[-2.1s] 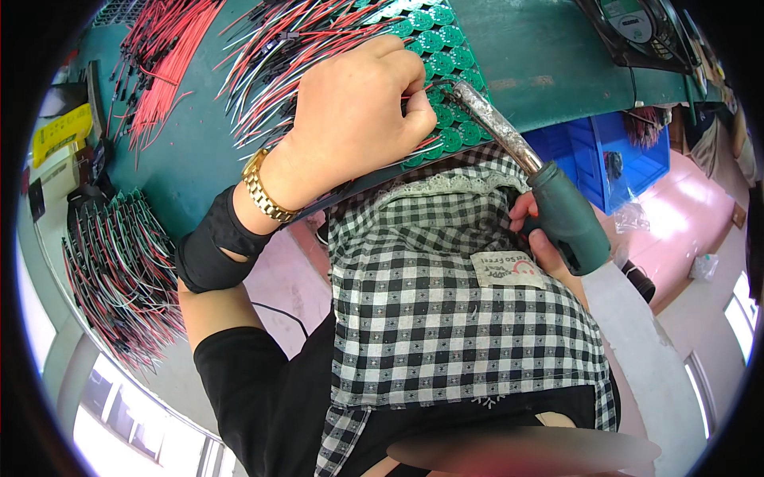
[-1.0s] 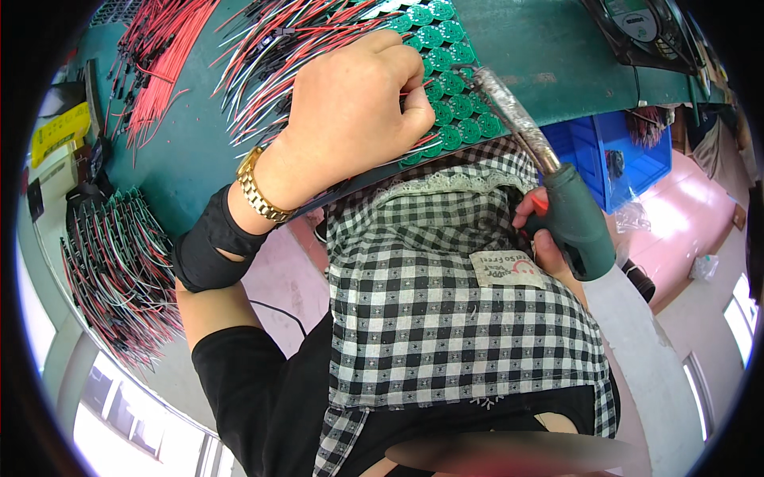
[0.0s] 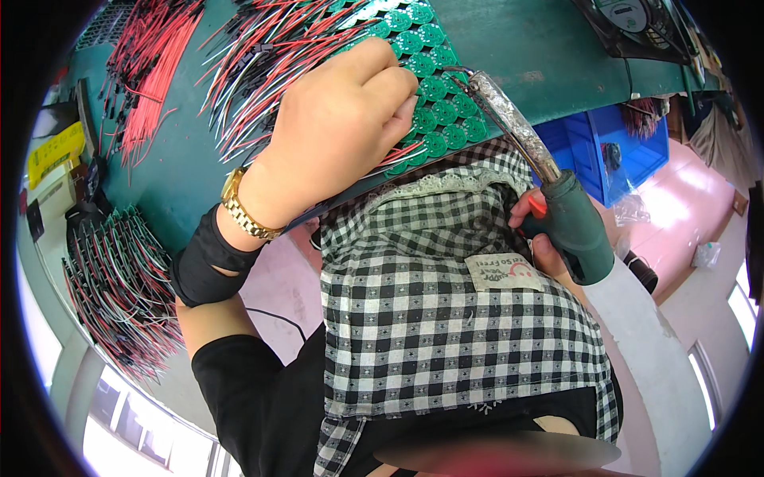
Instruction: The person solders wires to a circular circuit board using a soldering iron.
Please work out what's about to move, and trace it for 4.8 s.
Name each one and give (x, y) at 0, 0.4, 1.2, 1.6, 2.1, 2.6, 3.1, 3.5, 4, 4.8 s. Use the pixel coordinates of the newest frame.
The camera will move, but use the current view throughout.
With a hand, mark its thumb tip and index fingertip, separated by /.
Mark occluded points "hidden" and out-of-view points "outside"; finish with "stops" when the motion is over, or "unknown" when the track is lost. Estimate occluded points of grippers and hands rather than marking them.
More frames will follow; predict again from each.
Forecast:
green soldering gun: (562, 192) (549, 187) (569, 189) (564, 179) (553, 168) (557, 175) (549, 176) (548, 182) (555, 199) (561, 202)
red and black connector wire: hidden hidden hidden hidden hidden (99, 73) (396, 121) (397, 130) (395, 127) (402, 124)
left hand: (398, 93)/(405, 89) (394, 91)/(398, 87) (393, 92)/(393, 89) (404, 89)/(402, 89) (190, 16)/(180, 25) (147, 11)/(142, 23) (402, 124)/(405, 113) (409, 126)/(408, 129) (403, 124)/(402, 129) (410, 119)/(406, 124)
right hand: (534, 246)/(527, 192) (535, 243)/(520, 198) (543, 213)/(532, 181) (548, 227)/(535, 180) (535, 221)/(530, 182) (539, 222)/(535, 183) (534, 224)/(526, 177) (550, 230)/(526, 183) (534, 239)/(530, 208) (533, 213)/(530, 207)

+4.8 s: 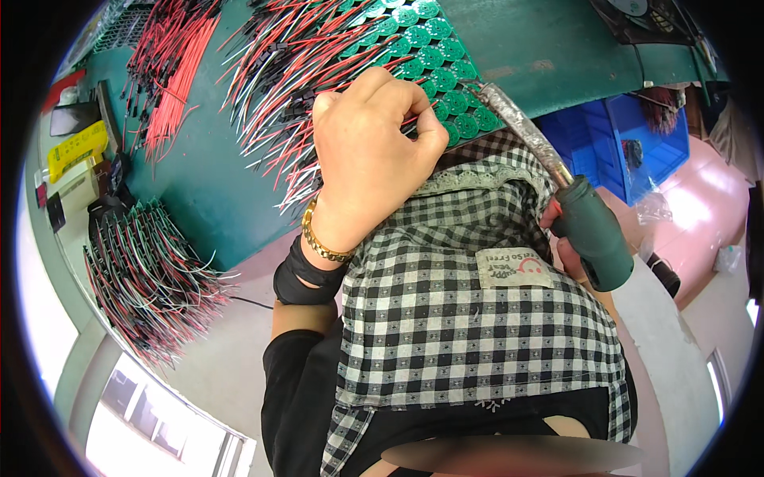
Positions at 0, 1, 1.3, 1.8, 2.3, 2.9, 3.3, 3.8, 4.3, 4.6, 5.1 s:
green soldering gun: (578, 197) (567, 189) (563, 188) (586, 191) (590, 174) (586, 164) (580, 170) (573, 174) (575, 195) (568, 192) (566, 193)
green panel of round circuit boards with wires: (400, 54) (400, 54) (400, 54) (400, 54) (385, 58) (384, 46) stops
red and black connector wire: hidden hidden hidden hidden hidden hidden (112, 119) (377, 147) (390, 135) stops
left hand: (420, 116)/(416, 120) (419, 112)/(423, 110) (416, 106)/(418, 107) (418, 110)/(419, 111) (455, 155)/(422, 84) (182, 49)/(176, 51) (146, 65)/(145, 65) (390, 132)/(386, 131) (401, 127)/(399, 130) stops
right hand: (550, 208)/(547, 203) (556, 235)/(546, 192) (548, 237)/(540, 195) (560, 246)/(557, 188) (569, 231)/(559, 179) (566, 221)/(563, 173) (560, 226)/(551, 179) (556, 220)/(546, 172) (563, 249)/(545, 209) (558, 242)/(541, 209) (540, 243)/(542, 209)

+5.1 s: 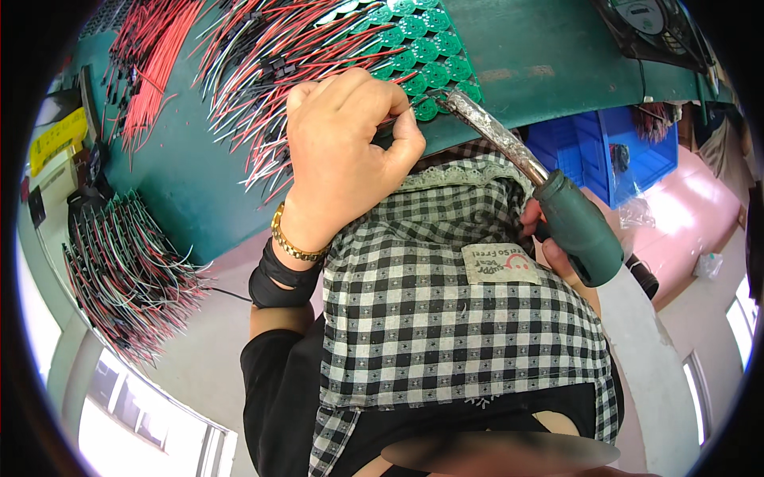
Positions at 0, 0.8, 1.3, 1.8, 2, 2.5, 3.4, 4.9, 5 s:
green soldering gun: (556, 193) (562, 199) (579, 205) (567, 203) (565, 199) (592, 206) (586, 203) (568, 201) (567, 200)
red and black connector wire: (386, 124) (386, 126) (390, 123) (396, 126) stops
left hand: (397, 116)/(395, 118) (394, 116)/(397, 115) (394, 114)/(398, 114) (398, 112)/(402, 116) (400, 109)/(404, 113) (405, 110)/(406, 114) (405, 108)/(409, 110) (405, 108)/(403, 117) (405, 108)/(401, 118)
right hand: (528, 242)/(532, 208) (542, 243)/(538, 207) (553, 199)/(537, 219) (544, 239)/(537, 207) (547, 244)/(537, 204) (560, 206)/(546, 211) (552, 242)/(541, 197) stops

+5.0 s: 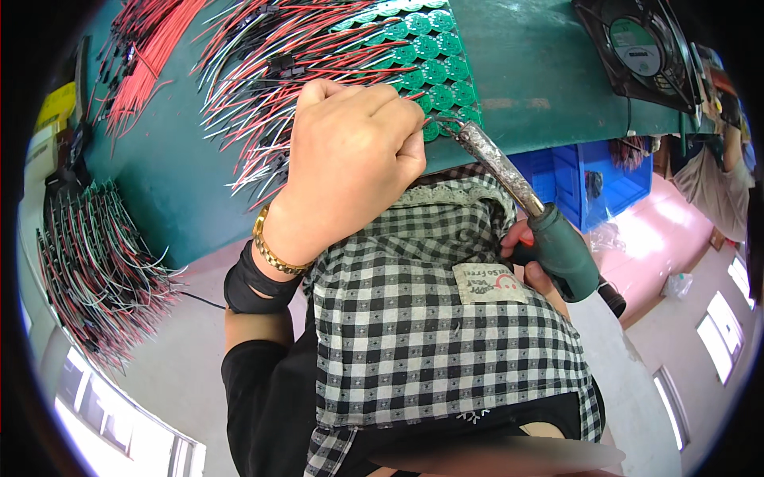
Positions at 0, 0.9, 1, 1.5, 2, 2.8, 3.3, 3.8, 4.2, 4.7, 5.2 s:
green soldering gun: (548, 225) (560, 223) (559, 221) (582, 205) (616, 126) (585, 18) (578, 10) (568, 19) (585, 43) (584, 59) (543, 44)
green panel of round circuit boards with wires: (390, 50) (390, 50) (390, 50) (380, 38) (377, 53) (376, 73) stops
red and black connector wire: (401, 142) (404, 140) (404, 139) (344, 171) hidden hidden hidden hidden hidden hidden hidden
bunch of red wires: hidden hidden hidden hidden hidden hidden (170, 42) outside (224, 6) outside outside
left hand: (405, 126)/(401, 136) (398, 130)/(404, 133) (398, 130)/(403, 133) (415, 98)/(396, 5) (384, 131)/(374, 34) (395, 46)/outside (184, 42)/(177, 48) outside (299, 1)/(286, 3) outside outside
right hand: (530, 265)/(513, 225) (529, 263)/(528, 215) (532, 258)/(526, 210) (548, 244)/(549, 194) (595, 193)/(566, 132) (592, 82)/(550, 41) (582, 70)/(543, 34) (576, 84)/(532, 46) (586, 106)/(544, 63) (581, 123)/(549, 84) (541, 102)/(514, 71)

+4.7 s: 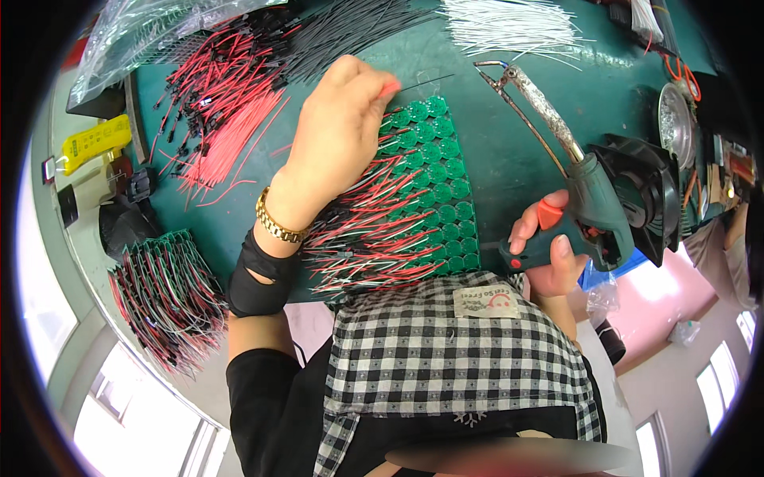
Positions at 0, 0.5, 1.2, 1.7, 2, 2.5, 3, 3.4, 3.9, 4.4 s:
green soldering gun: (585, 174) (549, 161) (535, 177) (529, 181) (560, 177) (552, 182) (548, 183) (535, 191) (528, 190) (550, 192)
bunch of red wires: (364, 101) (357, 92) (366, 94) (367, 94) (367, 94) (370, 93) (362, 99) (381, 111) stops
left hand: (388, 92)/(384, 79) (376, 88)/(373, 74) (385, 94)/(382, 87) (383, 92)/(380, 89) (384, 92)/(383, 87) (388, 96)/(386, 86) (381, 94)/(377, 82) (393, 111)/(392, 107) stops
right hand: (560, 239)/(548, 192) (525, 229)/(520, 180) (522, 230)/(517, 205) (508, 239)/(504, 225) (528, 236)/(525, 200) (529, 247)/(524, 196) (525, 252)/(522, 200) (516, 251)/(509, 223) (513, 250)/(507, 227) (525, 254)/(522, 205)

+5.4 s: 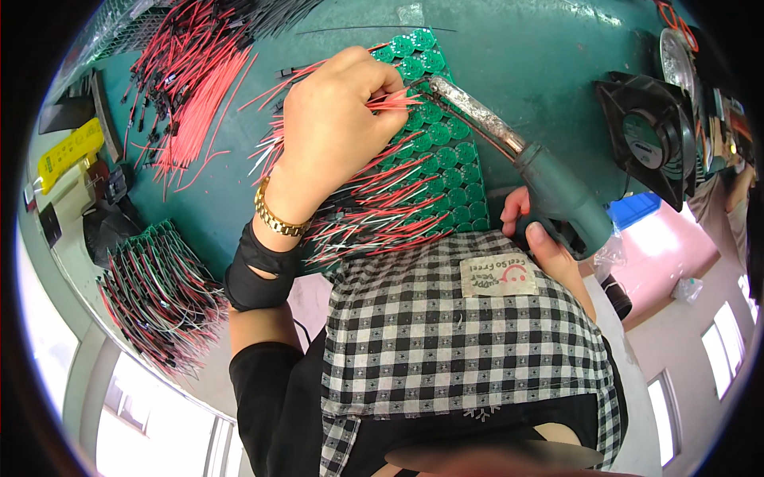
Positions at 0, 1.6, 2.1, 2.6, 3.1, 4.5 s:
green soldering gun: (536, 165) (520, 171) (533, 172) (535, 183) (519, 189) (506, 170)
bunch of red wires: (377, 104) (373, 109) (371, 107) (318, 85) (370, 112) (360, 103)
left hand: (393, 100)/(390, 93) (388, 107)/(381, 103) (385, 104)/(378, 100) (350, 78)/(341, 77) (386, 112)/(381, 105) (378, 104)/(373, 97)
right hand: (524, 228)/(514, 202) (511, 229)/(505, 206) (519, 233)/(508, 192) (516, 239)/(510, 198) (503, 244)/(498, 202) (495, 239)/(488, 192)

